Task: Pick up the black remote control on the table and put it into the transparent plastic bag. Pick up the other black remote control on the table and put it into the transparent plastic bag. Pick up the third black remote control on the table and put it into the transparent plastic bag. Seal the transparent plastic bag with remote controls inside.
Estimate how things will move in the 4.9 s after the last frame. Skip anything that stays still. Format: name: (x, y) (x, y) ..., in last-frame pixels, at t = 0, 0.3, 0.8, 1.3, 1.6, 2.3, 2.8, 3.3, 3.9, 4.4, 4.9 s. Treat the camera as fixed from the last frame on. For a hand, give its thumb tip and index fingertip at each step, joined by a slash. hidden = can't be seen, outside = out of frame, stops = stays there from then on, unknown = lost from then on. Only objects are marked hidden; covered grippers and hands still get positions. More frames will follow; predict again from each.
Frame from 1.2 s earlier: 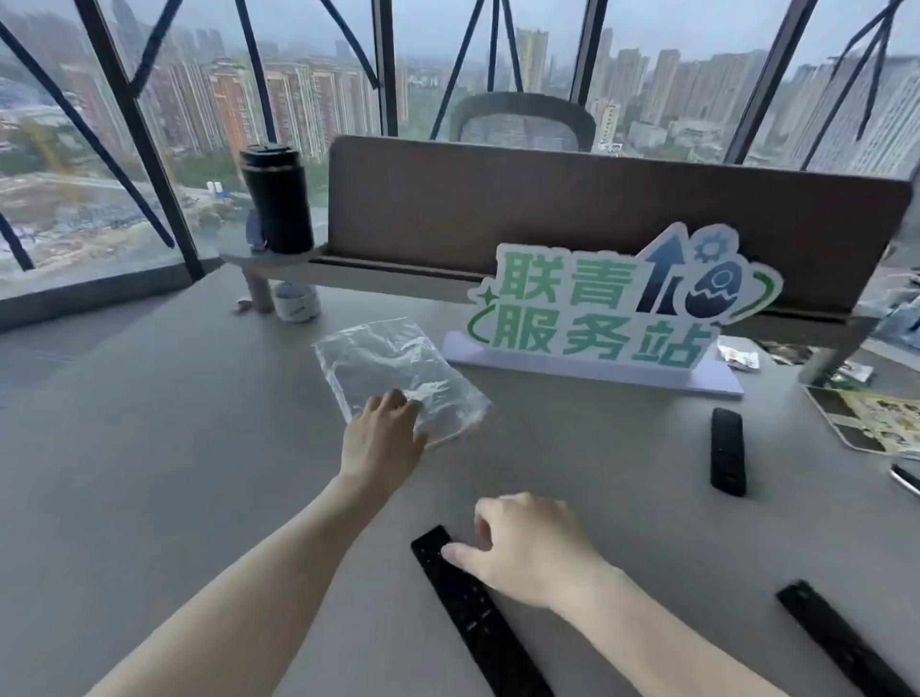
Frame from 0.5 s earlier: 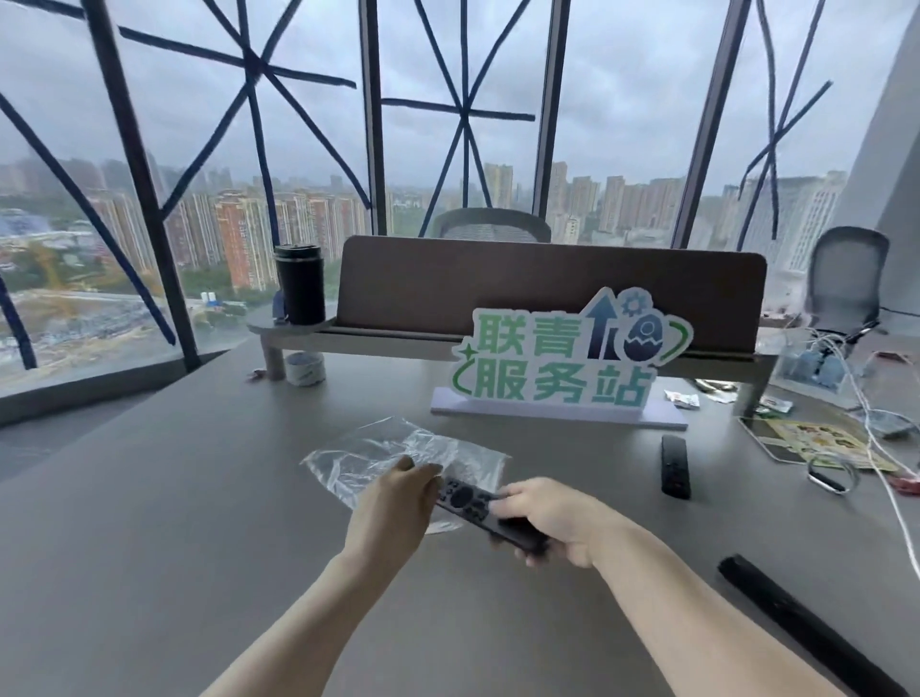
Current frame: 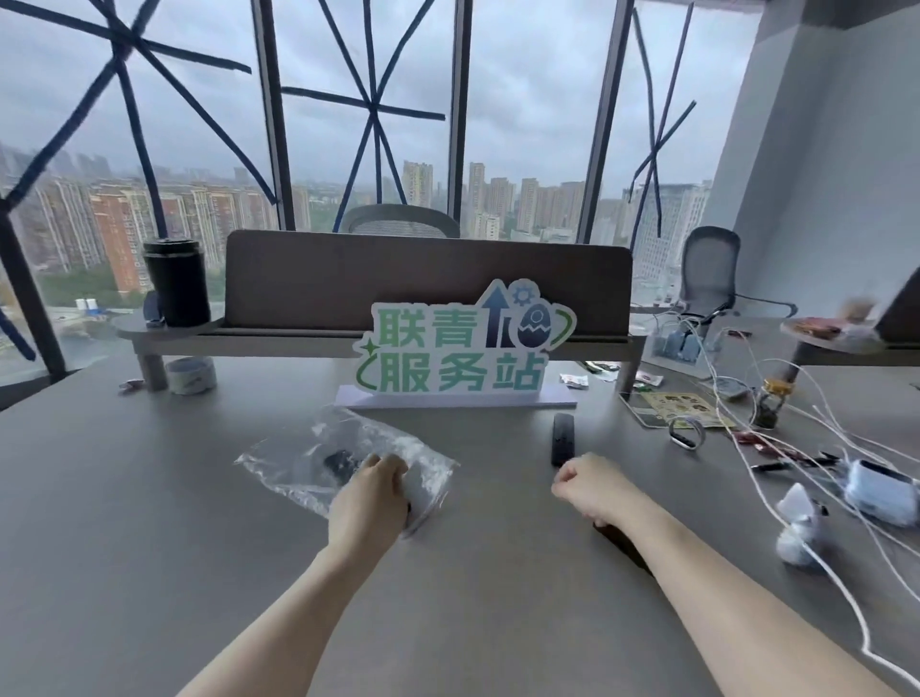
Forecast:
transparent plastic zip bag: (345, 467) (363, 474) (410, 473) (390, 474) (390, 472) (387, 479) (385, 489) (405, 480) (429, 480) (458, 482) (464, 475)
black remote control: (352, 471) (385, 488) (464, 516) (442, 510) (423, 506) (434, 520) (398, 524) (420, 535) (458, 554) (489, 559) (490, 560)
long black remote control: (624, 543) (658, 569) (533, 510) (467, 500) (450, 500) (460, 521) (422, 523) (407, 530) (380, 543) (406, 545) (406, 539)
slim black remote control: (563, 440) (563, 440) (563, 440) (563, 440) (563, 435) (502, 503) (443, 513) (438, 520) (430, 532) (457, 529) (458, 526)
left hand: (385, 481)/(401, 477) (458, 467)/(468, 457) (494, 429)/(498, 429) (443, 439)/(452, 447) (420, 436)/(425, 449) (432, 443)/(433, 472) (414, 476)/(416, 483) (327, 464)/(341, 453) (345, 371)/(352, 348) (399, 348)/(398, 356) (410, 353)/(409, 359)
right hand: (562, 494)/(562, 504) (632, 573)/(655, 555) (527, 515)/(514, 508) (571, 461)/(576, 474) (553, 448)/(576, 462) (529, 499)/(526, 520) (446, 499)/(453, 488) (468, 466)/(466, 463) (506, 340)/(507, 357) (424, 349)/(434, 325) (420, 349)/(431, 356)

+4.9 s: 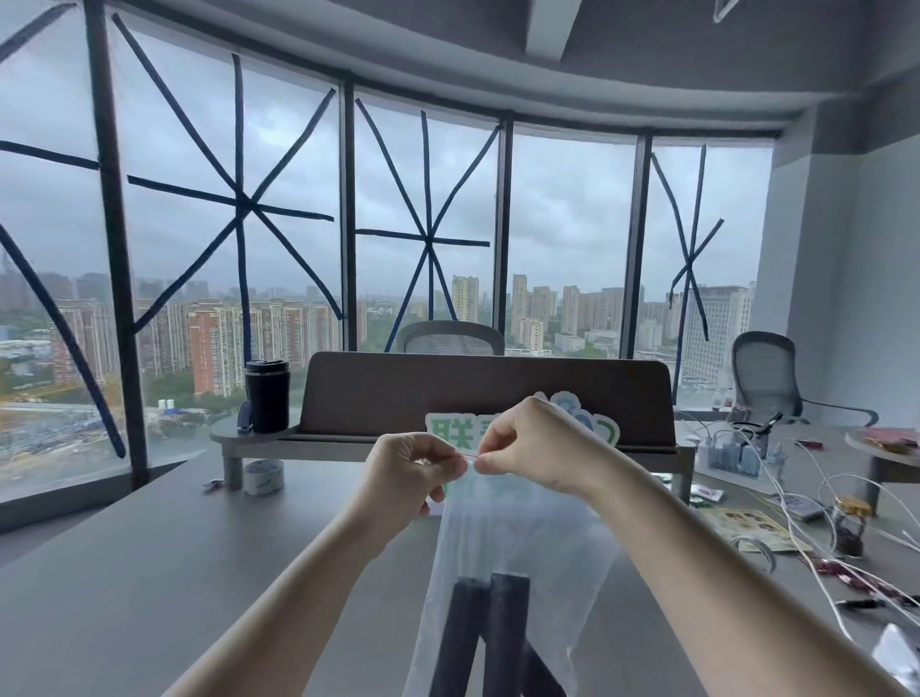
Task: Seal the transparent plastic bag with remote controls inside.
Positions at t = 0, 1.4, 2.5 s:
transparent plastic zip bag: (510, 582) (427, 557) (290, 549)
black remote control: (536, 673) (441, 633) hidden
long black remote control: (459, 642) (400, 621) hidden
slim black remote control: (506, 637) (448, 619) hidden
left hand: (464, 465)/(463, 471) (353, 443)/(354, 449) (207, 550)/(219, 555)
right hand: (472, 462)/(481, 468) (517, 456)/(525, 473) (338, 580)/(344, 586)

